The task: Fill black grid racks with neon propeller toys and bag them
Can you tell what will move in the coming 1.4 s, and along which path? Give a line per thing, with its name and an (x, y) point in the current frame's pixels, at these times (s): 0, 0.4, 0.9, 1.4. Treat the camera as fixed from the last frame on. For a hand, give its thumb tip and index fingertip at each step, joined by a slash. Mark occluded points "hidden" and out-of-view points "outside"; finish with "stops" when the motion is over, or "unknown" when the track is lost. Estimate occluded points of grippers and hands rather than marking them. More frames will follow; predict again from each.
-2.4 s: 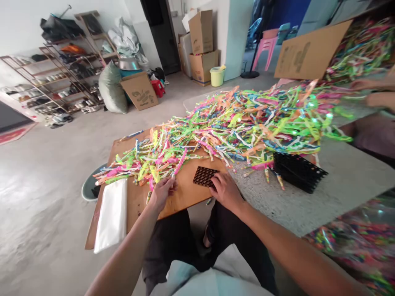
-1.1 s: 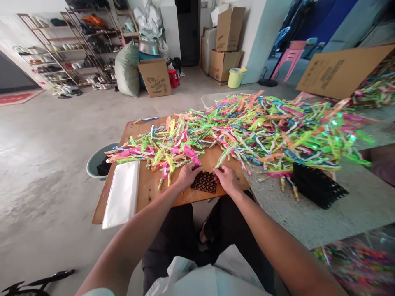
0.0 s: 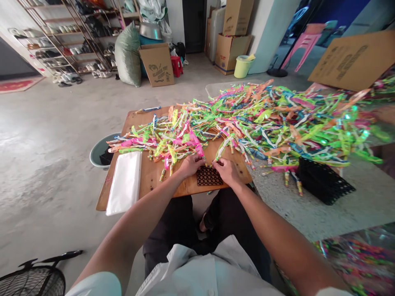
pink propeller toy: (196, 145) (204, 152) (202, 145) (206, 151)

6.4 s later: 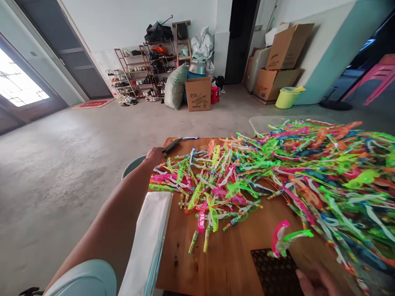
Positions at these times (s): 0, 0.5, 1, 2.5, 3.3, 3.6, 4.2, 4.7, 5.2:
blue propeller toy: (192, 156) (194, 158) (192, 163) (237, 237) (249, 251) (250, 252) (265, 281) stops
pink propeller toy: hidden hidden hidden (288, 294) (277, 283) (269, 277) (282, 291) stops
green propeller toy: hidden hidden hidden hidden hidden hidden hidden (203, 223) (227, 238)
left hand: (167, 154)/(166, 154) (197, 173)/(189, 174) (194, 185)/(187, 198) (241, 263)/(236, 255) (245, 267)/(238, 265) (244, 267)/(239, 267) (213, 249)/(207, 240) (198, 247)/(196, 249) outside

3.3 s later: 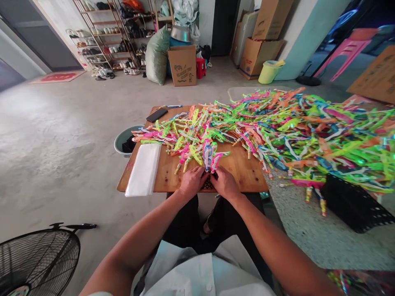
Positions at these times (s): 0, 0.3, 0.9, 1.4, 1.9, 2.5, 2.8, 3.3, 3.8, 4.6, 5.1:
green propeller toy: hidden hidden hidden (183, 157) (189, 134) (217, 166) (219, 172) (203, 167) (211, 164) (197, 162) (209, 169)
yellow propeller toy: hidden hidden hidden hidden (265, 149) (251, 184) (254, 193) (230, 169) (221, 169) (219, 167) (219, 167)
left hand: (208, 174)/(205, 176) (208, 174)/(205, 177) (190, 169)/(186, 167) (180, 171)/(179, 173) (190, 169)/(191, 168) (214, 200)/(215, 201) (213, 202)/(213, 200) (209, 182)/(207, 183) (208, 181)/(207, 180) (205, 179)/(206, 180) (209, 182)/(208, 182)
right hand: (212, 175)/(210, 171) (212, 175)/(210, 174) (223, 160)/(220, 163) (193, 152)/(201, 157) (277, 153)/(277, 165) (227, 201)/(222, 196) (221, 199)/(217, 194) (215, 181)/(216, 183) stops

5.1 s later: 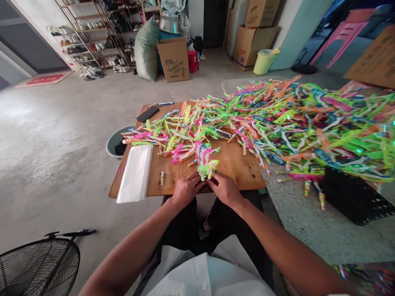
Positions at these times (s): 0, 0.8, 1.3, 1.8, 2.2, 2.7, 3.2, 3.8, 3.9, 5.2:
orange propeller toy: hidden hidden hidden hidden (184, 170) (168, 165) (164, 160) (179, 166) (185, 167) (195, 162)
green propeller toy: hidden hidden hidden hidden (231, 162) (241, 151) (233, 157) (221, 164) (219, 165) (217, 165)
left hand: (204, 182)/(203, 182) (204, 181)/(203, 180) (197, 176)/(198, 172) (182, 157)/(181, 157) (174, 179)/(176, 178) (153, 157)/(165, 150) (177, 167)/(168, 172) (194, 185)/(194, 183) (198, 186)/(199, 184) (201, 180)/(202, 178)
right hand: (207, 180)/(208, 182) (209, 179)/(209, 182) (215, 174)/(212, 176) unknown

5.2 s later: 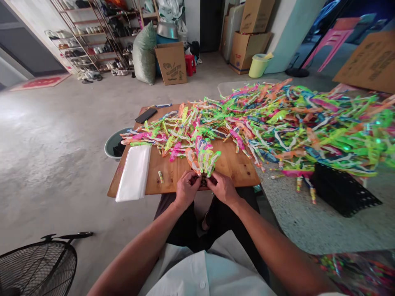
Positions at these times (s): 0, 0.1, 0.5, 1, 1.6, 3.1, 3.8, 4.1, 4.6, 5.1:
pink propeller toy: hidden hidden hidden hidden hidden hidden hidden (183, 150) (178, 148) (194, 161)
left hand: (198, 178)/(199, 177) (198, 178)/(199, 176) (200, 180)/(199, 177) (202, 176)/(199, 177) (200, 177)/(200, 176) (160, 159)/(164, 159) (172, 141)/(172, 145) (194, 156)/(186, 164) (184, 162)/(182, 168) (199, 181)/(198, 180)

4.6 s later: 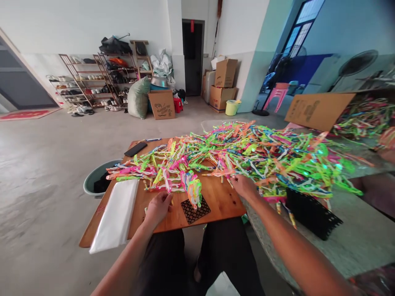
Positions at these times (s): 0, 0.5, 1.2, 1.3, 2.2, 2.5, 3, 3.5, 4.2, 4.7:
pink propeller toy: (167, 181) (183, 193) (183, 194) (183, 194) (185, 194) (180, 194) (187, 195) (188, 193) (188, 201) (188, 201)
green propeller toy: hidden (235, 165) (210, 194) (210, 196) (202, 199) (206, 194) (197, 194) (194, 190) (194, 199) (194, 199)
left hand: (173, 195)/(171, 202) (189, 214)/(187, 213) (190, 212)/(188, 208) (190, 211)/(188, 208) (189, 211)/(188, 207) (187, 211)/(186, 210) (189, 211)/(189, 208) (190, 208)/(188, 212) (180, 212)/(178, 211) unknown
right hand: (232, 176)/(233, 182) (224, 178)/(227, 183) (197, 209)/(197, 211) (197, 210)/(197, 211) (194, 212)/(195, 211) (194, 210)/(196, 212) (193, 210)/(195, 210) (192, 209)/(196, 211) (202, 210)/(198, 213) (204, 191)/(205, 192)

